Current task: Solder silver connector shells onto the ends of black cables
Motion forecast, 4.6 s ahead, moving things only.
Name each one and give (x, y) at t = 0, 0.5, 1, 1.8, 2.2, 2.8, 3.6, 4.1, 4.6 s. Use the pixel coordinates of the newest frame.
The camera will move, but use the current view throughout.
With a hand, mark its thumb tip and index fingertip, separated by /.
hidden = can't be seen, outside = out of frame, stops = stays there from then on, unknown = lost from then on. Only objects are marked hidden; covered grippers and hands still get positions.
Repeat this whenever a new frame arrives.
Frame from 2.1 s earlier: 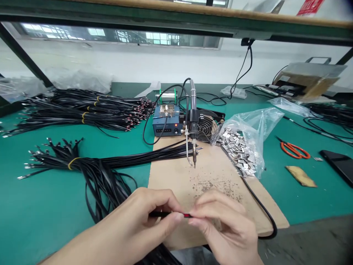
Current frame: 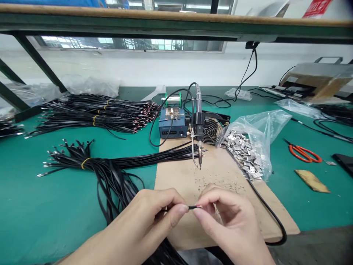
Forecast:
black cable: (189, 208) (186, 207) (177, 176) (184, 171) stops
left hand: (185, 205)/(182, 225) (185, 205)/(173, 223) (172, 177)/(171, 186) (194, 171)/(193, 176) (194, 172)/(193, 176) (194, 170)/(192, 174) stops
right hand: (196, 209)/(196, 215) (193, 209)/(197, 218) (237, 150)/(236, 153) (197, 169)/(200, 170) (199, 166)/(200, 168) (200, 163)/(200, 166) (201, 164)/(200, 166) (198, 170)/(200, 169) (199, 169)/(199, 169)

